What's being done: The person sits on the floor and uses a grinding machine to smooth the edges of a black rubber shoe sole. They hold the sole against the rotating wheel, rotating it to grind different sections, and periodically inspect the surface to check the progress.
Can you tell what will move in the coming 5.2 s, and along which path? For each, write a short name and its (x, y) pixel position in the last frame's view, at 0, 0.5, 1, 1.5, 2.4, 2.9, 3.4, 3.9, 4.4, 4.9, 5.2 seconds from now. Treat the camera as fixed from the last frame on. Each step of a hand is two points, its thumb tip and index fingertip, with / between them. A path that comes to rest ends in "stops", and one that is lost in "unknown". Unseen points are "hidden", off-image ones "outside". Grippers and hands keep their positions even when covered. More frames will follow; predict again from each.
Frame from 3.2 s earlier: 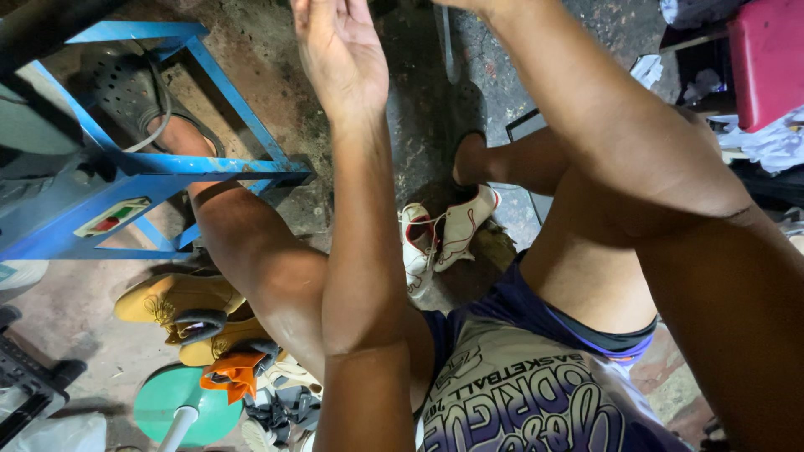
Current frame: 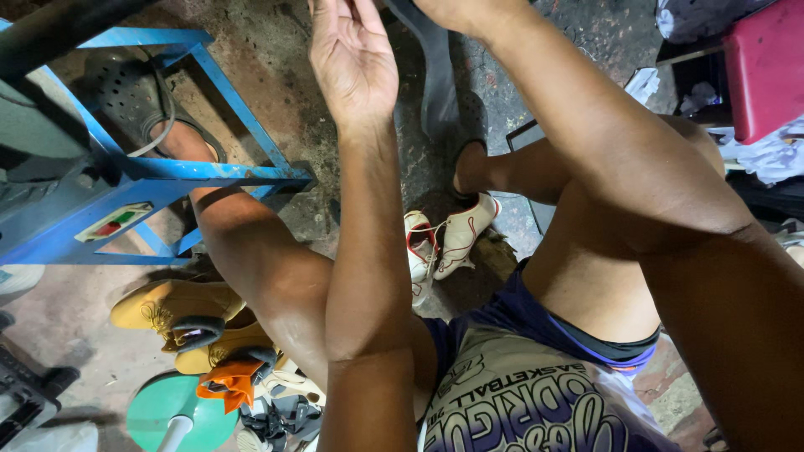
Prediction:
black rubber shoe sole: (433, 56) (415, 44) (395, 30) (433, 208) (431, 241) (476, 223) (459, 234) (422, 232) (429, 226) (428, 177) hidden

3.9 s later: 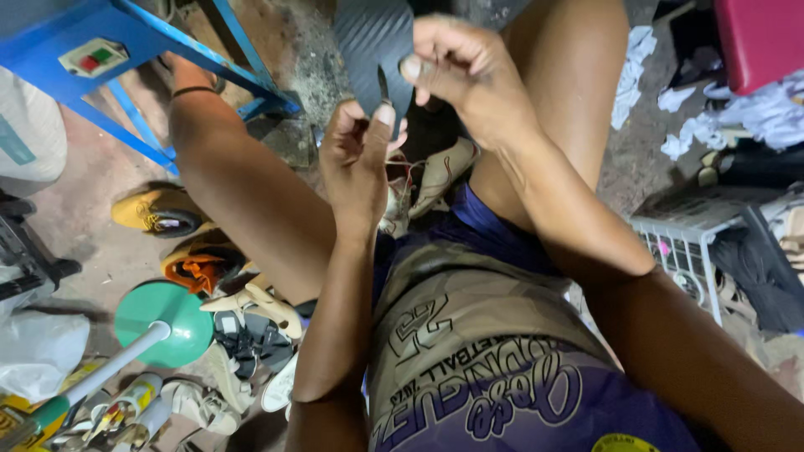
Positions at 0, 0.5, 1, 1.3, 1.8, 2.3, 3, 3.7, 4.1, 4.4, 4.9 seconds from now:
black rubber shoe sole: (374, 53) (387, 63) (405, 67) hidden hidden hidden hidden hidden hidden hidden hidden
black rubber shoe sole: (353, 157) (353, 157) (353, 157) (353, 157) (357, 157) (362, 36) (293, 3) (356, 23) outside outside hidden
left hand: (386, 109)/(389, 110) (389, 102)/(388, 110) (296, 80)/(314, 93) (304, 114)/(313, 130) (340, 154)/(334, 168) (347, 103)/(342, 102) (92, 119)/(100, 110) (84, 84)/(92, 81) (188, 123)/(200, 126) (188, 158)/(205, 173) (479, 129)/(477, 107)
right hand: (405, 67)/(400, 53) (411, 85)/(416, 80) (441, 113)/(453, 74) (457, 76)/(456, 49) (465, 80)/(460, 32) (432, 67)/(437, 17) (390, 17)/(379, 18) (434, 16)/(420, 9) outside outside outside

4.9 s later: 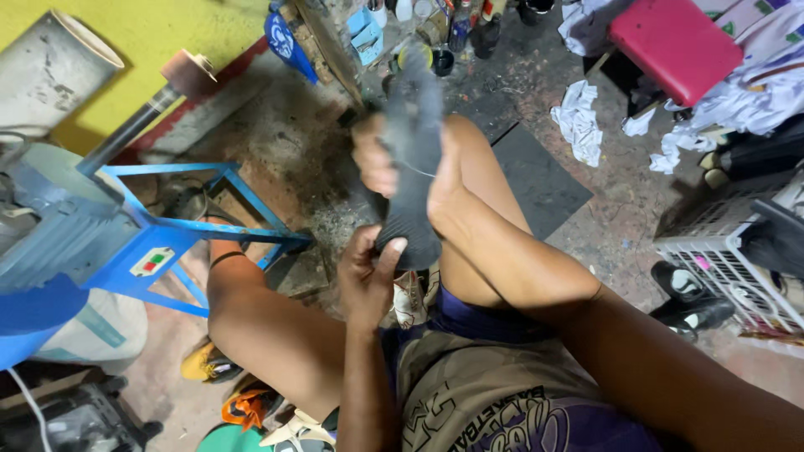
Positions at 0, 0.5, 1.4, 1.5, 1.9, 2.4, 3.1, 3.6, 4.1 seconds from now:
black rubber shoe sole: (413, 157) (362, 140) (363, 131) (358, 129) (330, 150) (357, 202) (239, 239) (295, 239) (341, 209)
left hand: (400, 241)/(393, 226) (340, 217)/(323, 192) (231, 217)/(252, 227) (246, 213)/(264, 215) (297, 204)/(307, 190) (273, 209)/(321, 168) (223, 224)/(273, 167) (277, 212)/(338, 185) (335, 206)/(363, 189)
right hand: (419, 100)/(367, 141) (366, 117)/(359, 101) (384, 150)/(379, 137) (389, 141)/(384, 136) (377, 161)/(367, 151) (356, 205)/(343, 190) (343, 207)/(314, 171) (343, 184)/(327, 168) (377, 148)/(384, 151)

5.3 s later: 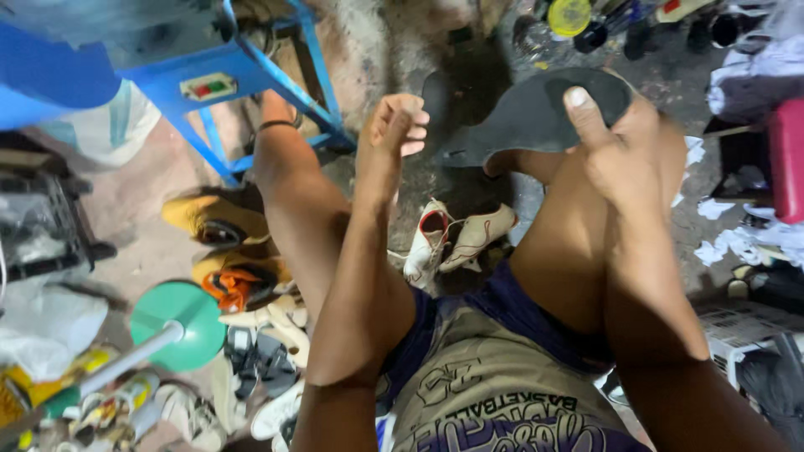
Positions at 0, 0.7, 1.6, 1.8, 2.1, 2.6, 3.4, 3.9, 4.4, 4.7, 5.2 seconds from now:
black rubber shoe sole: (534, 116) (542, 79) (425, 104) (423, 102) (454, 85) (452, 93) (437, 69) (438, 59) (462, 103) (503, 133) (518, 139)
left hand: (401, 115)/(412, 112) (338, 130)/(391, 105) (363, 115)/(386, 124) (348, 126)/(374, 137) (169, 163)/(190, 150) (275, 118)/(271, 126) (334, 131)/(338, 148) (395, 66)/(403, 55) (443, 102)/(453, 83) (490, 136)/(486, 139) (504, 144)/(499, 146)
right hand: (568, 95)/(558, 93) (697, 66)/(661, 47) (501, 132)/(501, 151) (490, 125)/(491, 143) (501, 108)/(497, 113) (505, 117)/(499, 113) (569, 109)/(542, 118) (554, 117)/(532, 124) (529, 154)/(515, 130) (534, 122)/(534, 112) (547, 119)/(558, 130)

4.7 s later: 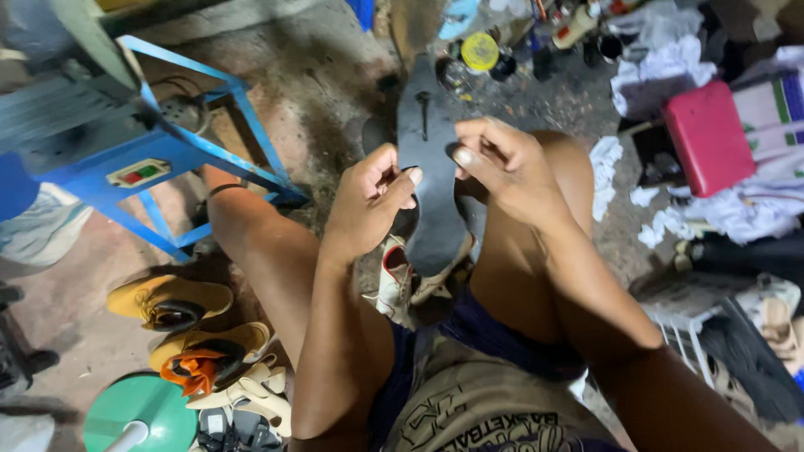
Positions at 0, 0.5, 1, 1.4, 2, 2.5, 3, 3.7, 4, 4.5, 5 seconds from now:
black rubber shoe sole: (430, 169) (445, 174) (470, 203) (469, 202) (459, 190) (454, 189) (428, 164) (352, 141) (346, 130) (361, 81) (400, 121)
left hand: (418, 175)/(415, 177) (432, 180)/(428, 182) (457, 201)/(444, 123) (454, 202)/(440, 126) (443, 191)/(438, 141) (441, 185)/(429, 126) (403, 163)/(398, 131) (345, 151)/(348, 142) (354, 167)/(369, 179) (146, 192)/(155, 185) (156, 181)/(157, 171)
right hand: (457, 156)/(455, 146) (468, 152)/(479, 161) (482, 142)/(485, 112) (487, 142)/(482, 124) (488, 141)/(481, 151) (478, 148)/(469, 157) (450, 169)/(444, 168) (405, 169)/(407, 151) (377, 98)/(373, 91) (395, 22)/(393, 15) (383, 33)/(373, 48)

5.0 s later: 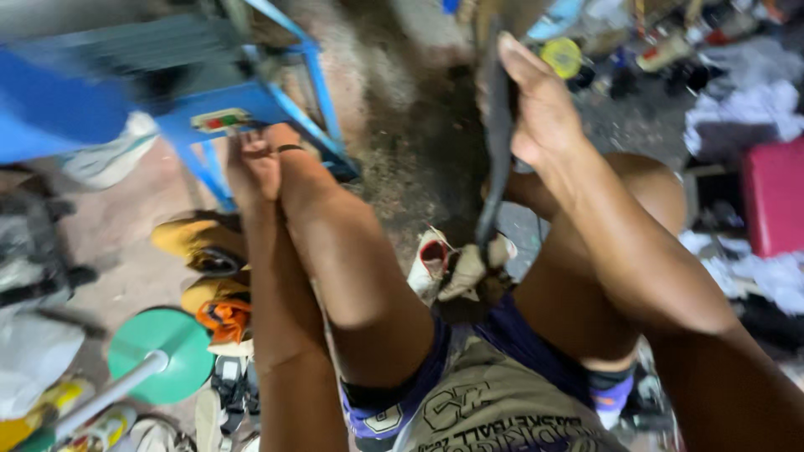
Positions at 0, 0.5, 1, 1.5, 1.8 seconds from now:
black rubber shoe sole: (499, 132) (507, 146) (489, 184) (479, 118) (487, 98)
left hand: (235, 135)/(238, 125) (233, 130)/(241, 127) (440, 115)/(448, 100) (406, 50)/(430, 59) (424, 35)/(434, 34)
right hand: (509, 41)/(493, 54) (498, 71)/(485, 85) (442, 112)/(432, 144) (458, 71)/(444, 95) (457, 34)/(445, 44)

